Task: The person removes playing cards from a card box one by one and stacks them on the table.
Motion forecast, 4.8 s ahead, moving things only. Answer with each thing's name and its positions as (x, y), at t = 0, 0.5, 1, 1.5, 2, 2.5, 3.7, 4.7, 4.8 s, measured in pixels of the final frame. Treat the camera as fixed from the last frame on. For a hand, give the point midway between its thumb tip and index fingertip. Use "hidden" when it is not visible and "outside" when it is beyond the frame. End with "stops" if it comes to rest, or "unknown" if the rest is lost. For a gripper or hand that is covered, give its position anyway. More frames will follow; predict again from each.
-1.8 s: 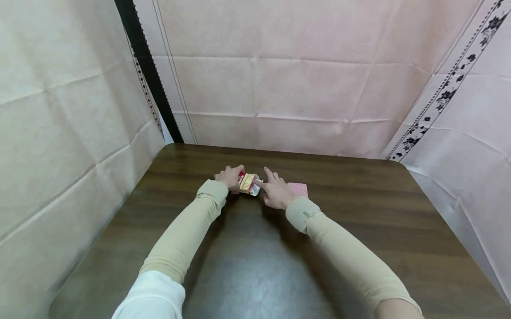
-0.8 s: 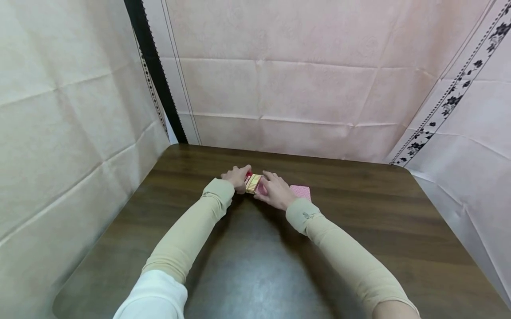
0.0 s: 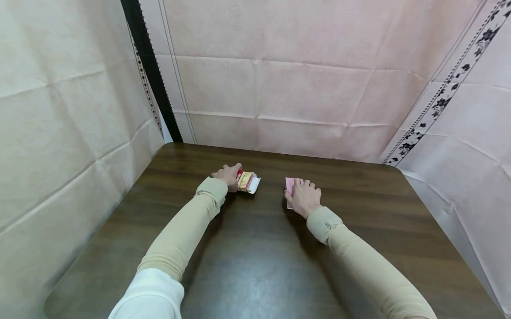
pink-backed playing card: hidden hidden hidden (261, 185) (270, 183) (293, 188) (298, 191) stops
right hand: (290, 189) (283, 186) (257, 191) (254, 189) (272, 187) (293, 190) (263, 186) (254, 191) (254, 191)

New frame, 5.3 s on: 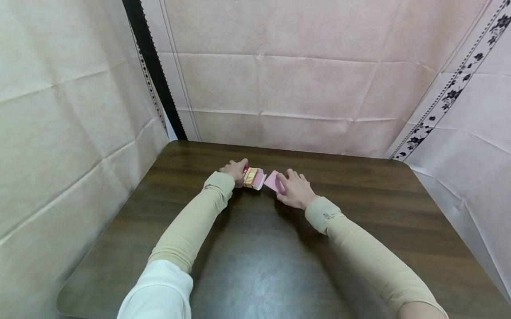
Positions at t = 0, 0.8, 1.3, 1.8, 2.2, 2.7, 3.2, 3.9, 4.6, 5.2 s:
pink-backed playing card: (274, 182) (296, 188) (303, 187) (303, 187) (303, 187) hidden hidden hidden hidden hidden
pink-backed playing card: hidden hidden (263, 179) (262, 179) (264, 180) (289, 177) (294, 187) (303, 187) stops
right hand: (275, 186) (295, 186) (265, 185) (258, 186) (262, 185) (288, 181) (294, 188) (262, 184) (259, 189) (258, 186)

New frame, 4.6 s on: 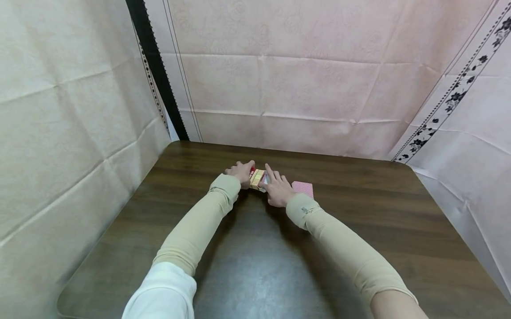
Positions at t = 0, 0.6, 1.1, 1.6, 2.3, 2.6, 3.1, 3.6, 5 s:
pink-backed playing card: hidden (264, 183) (275, 182) (296, 183) (295, 187) (295, 187) (304, 189) (304, 189) hidden
pink-backed playing card: hidden hidden hidden hidden hidden hidden hidden (267, 180) (283, 180)
right hand: (261, 191) (260, 187) (276, 186) (294, 186) (294, 189) (294, 186) (265, 185) (263, 189) (283, 184)

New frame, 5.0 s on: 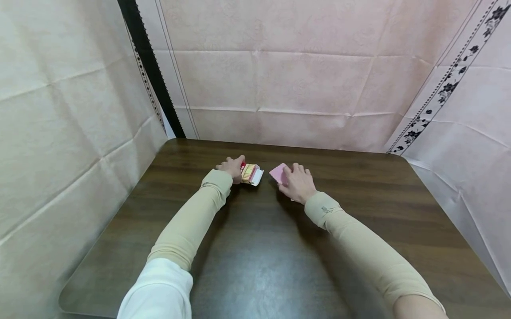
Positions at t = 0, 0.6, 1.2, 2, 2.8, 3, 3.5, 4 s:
pink-backed playing card: (279, 175) (294, 183) (297, 183) (301, 183) (301, 183) hidden hidden hidden
pink-backed playing card: hidden hidden hidden (260, 175) (261, 178) (274, 176) (294, 182) hidden
right hand: (280, 178) (293, 183) (276, 178) (260, 184) (267, 184) (277, 182) (292, 185) (272, 179)

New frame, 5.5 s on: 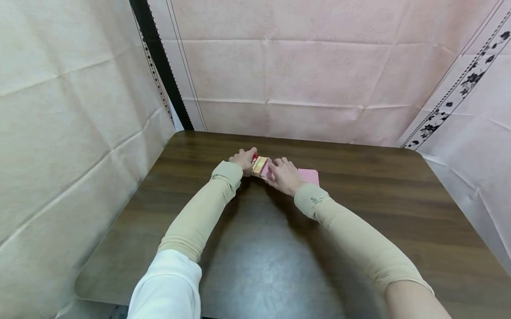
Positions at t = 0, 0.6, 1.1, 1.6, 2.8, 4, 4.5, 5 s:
pink-backed playing card: (268, 170) (300, 170) (302, 177) (310, 175) stops
right hand: (266, 176) (299, 172) (301, 177) (270, 176) (273, 178) (267, 167) (270, 170) (266, 174)

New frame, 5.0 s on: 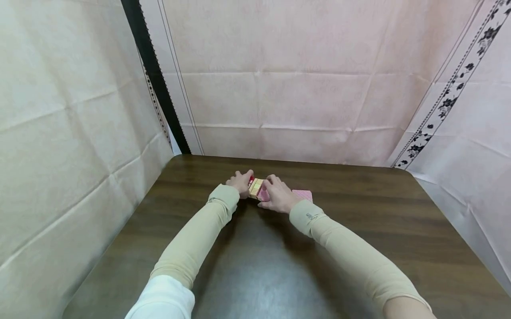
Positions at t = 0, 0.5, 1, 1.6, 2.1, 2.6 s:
red and yellow card box: (255, 188) (251, 186) (252, 187) (255, 191) (261, 196) (266, 199)
pink-backed playing card: (264, 192) (267, 192) (298, 192) (296, 196) stops
left hand: (248, 186) (243, 184) (245, 184) (248, 187) (261, 189) (267, 195)
right hand: (261, 196) (268, 197) (297, 195) (296, 198) stops

